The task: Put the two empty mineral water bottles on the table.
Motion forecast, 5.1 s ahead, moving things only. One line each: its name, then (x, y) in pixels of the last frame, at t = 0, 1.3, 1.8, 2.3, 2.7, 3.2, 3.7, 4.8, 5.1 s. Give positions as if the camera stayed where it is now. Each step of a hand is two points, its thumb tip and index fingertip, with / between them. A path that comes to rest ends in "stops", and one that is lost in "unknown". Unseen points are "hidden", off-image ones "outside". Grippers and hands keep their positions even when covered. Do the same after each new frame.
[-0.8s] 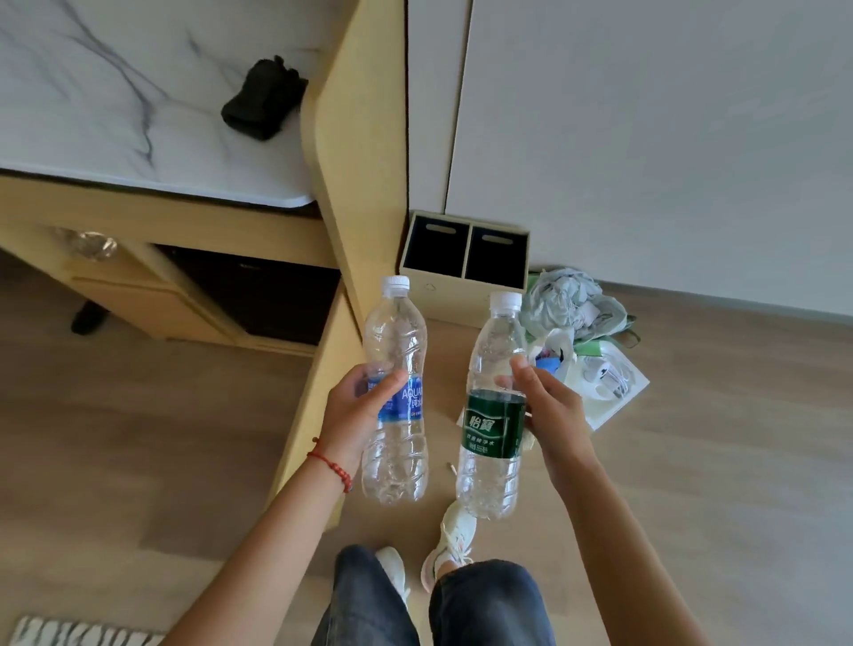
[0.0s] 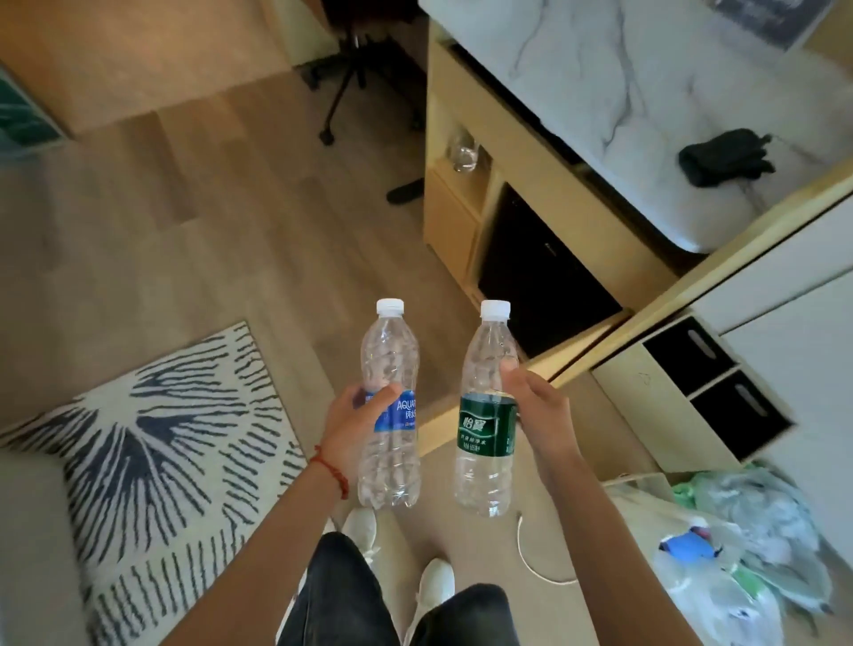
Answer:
clear plastic bottle with blue label: (389, 405) (113, 190) (180, 114) (287, 121) (411, 110) (546, 21) outside outside outside
clear plastic bottle with green label: (488, 412) (171, 179) (232, 134) (313, 159) (439, 151) (579, 73) outside (738, 6) (740, 15)
left hand: (399, 383)/(394, 388) (114, 169)/(117, 184) (186, 92)/(192, 118) (298, 110)/(300, 124) (426, 96)/(427, 113) outside/(559, 26) outside outside outside
right hand: (501, 362)/(488, 370) (173, 141)/(174, 151) (245, 94)/(253, 116) (339, 129)/(343, 149) (473, 119)/(469, 141) (624, 26)/(616, 60) outside outside/(766, 22) (730, 3)/(770, 19)

